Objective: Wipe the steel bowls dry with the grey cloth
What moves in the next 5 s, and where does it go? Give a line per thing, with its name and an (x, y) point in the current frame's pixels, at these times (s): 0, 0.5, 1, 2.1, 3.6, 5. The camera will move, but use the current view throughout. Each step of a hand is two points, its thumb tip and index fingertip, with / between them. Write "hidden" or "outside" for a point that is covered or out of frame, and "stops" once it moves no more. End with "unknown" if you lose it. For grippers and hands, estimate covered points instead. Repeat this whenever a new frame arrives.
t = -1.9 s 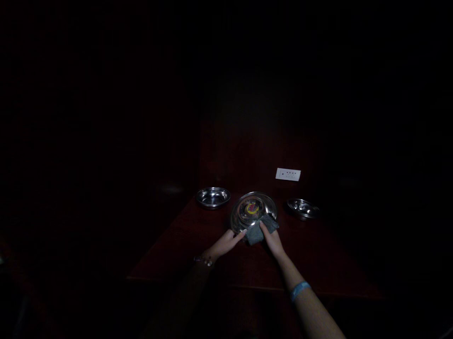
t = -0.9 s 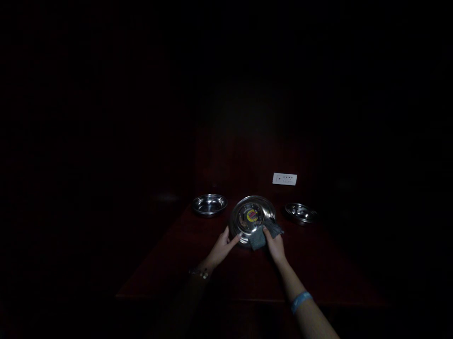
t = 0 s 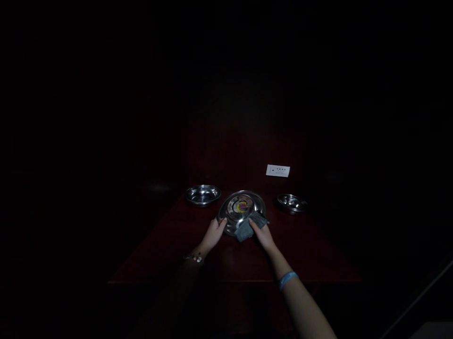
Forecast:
right hand: (250, 220)/(250, 217) (254, 218)/(252, 215) (249, 221)/(247, 226) (252, 219)/(250, 219) (254, 218)/(252, 218) (252, 220)/(251, 215)

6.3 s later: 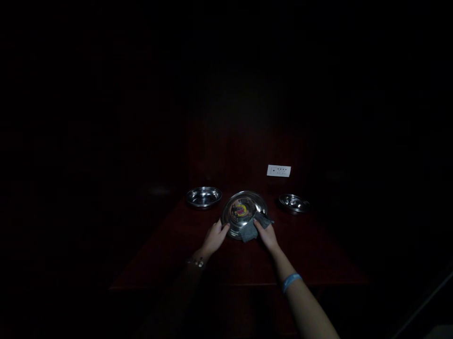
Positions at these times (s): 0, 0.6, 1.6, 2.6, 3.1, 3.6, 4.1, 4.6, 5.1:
grey cloth: hidden (256, 227) (250, 234) (250, 238) (250, 238) (250, 237) (251, 237) (256, 236) (258, 231)
left hand: (229, 223)/(231, 217) (229, 221)/(232, 218) (231, 231)/(230, 223) (236, 236)/(239, 226) stops

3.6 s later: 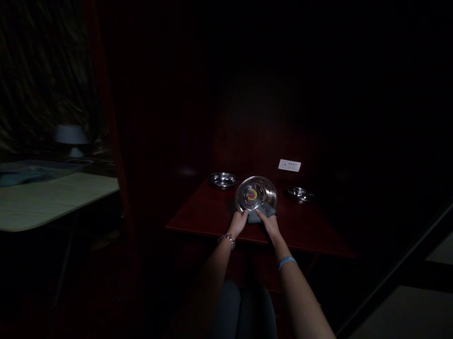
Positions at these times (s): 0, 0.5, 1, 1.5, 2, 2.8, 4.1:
right hand: (258, 211)/(260, 204) (262, 210)/(263, 204) stops

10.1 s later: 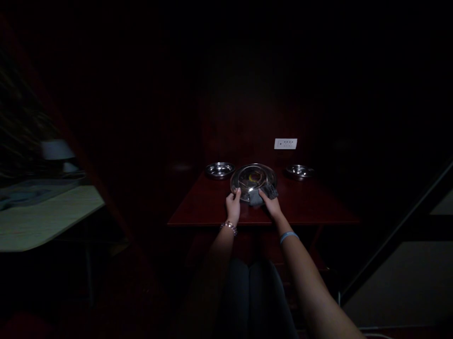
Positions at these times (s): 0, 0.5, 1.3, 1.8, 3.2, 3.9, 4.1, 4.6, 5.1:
left hand: (240, 190)/(242, 192) (251, 196)/(247, 191) (248, 195)/(245, 188) (238, 189)/(237, 183) (252, 196)/(247, 188) (240, 189)/(237, 185) (245, 192)/(244, 189) (243, 190)/(241, 186) (249, 193)/(245, 189)

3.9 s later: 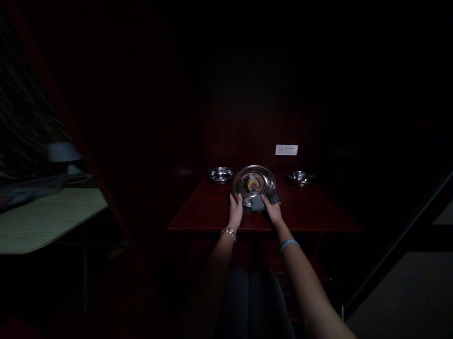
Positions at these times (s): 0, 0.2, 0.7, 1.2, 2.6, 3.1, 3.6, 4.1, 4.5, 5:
left hand: (240, 195)/(238, 190) (246, 197)/(245, 194) (243, 196)/(242, 191) (250, 199)/(246, 194) (251, 199)/(251, 198) (242, 197)/(242, 194) (247, 197)/(243, 193) (252, 201)/(251, 201) (249, 199)/(250, 201) (244, 196)/(248, 199)

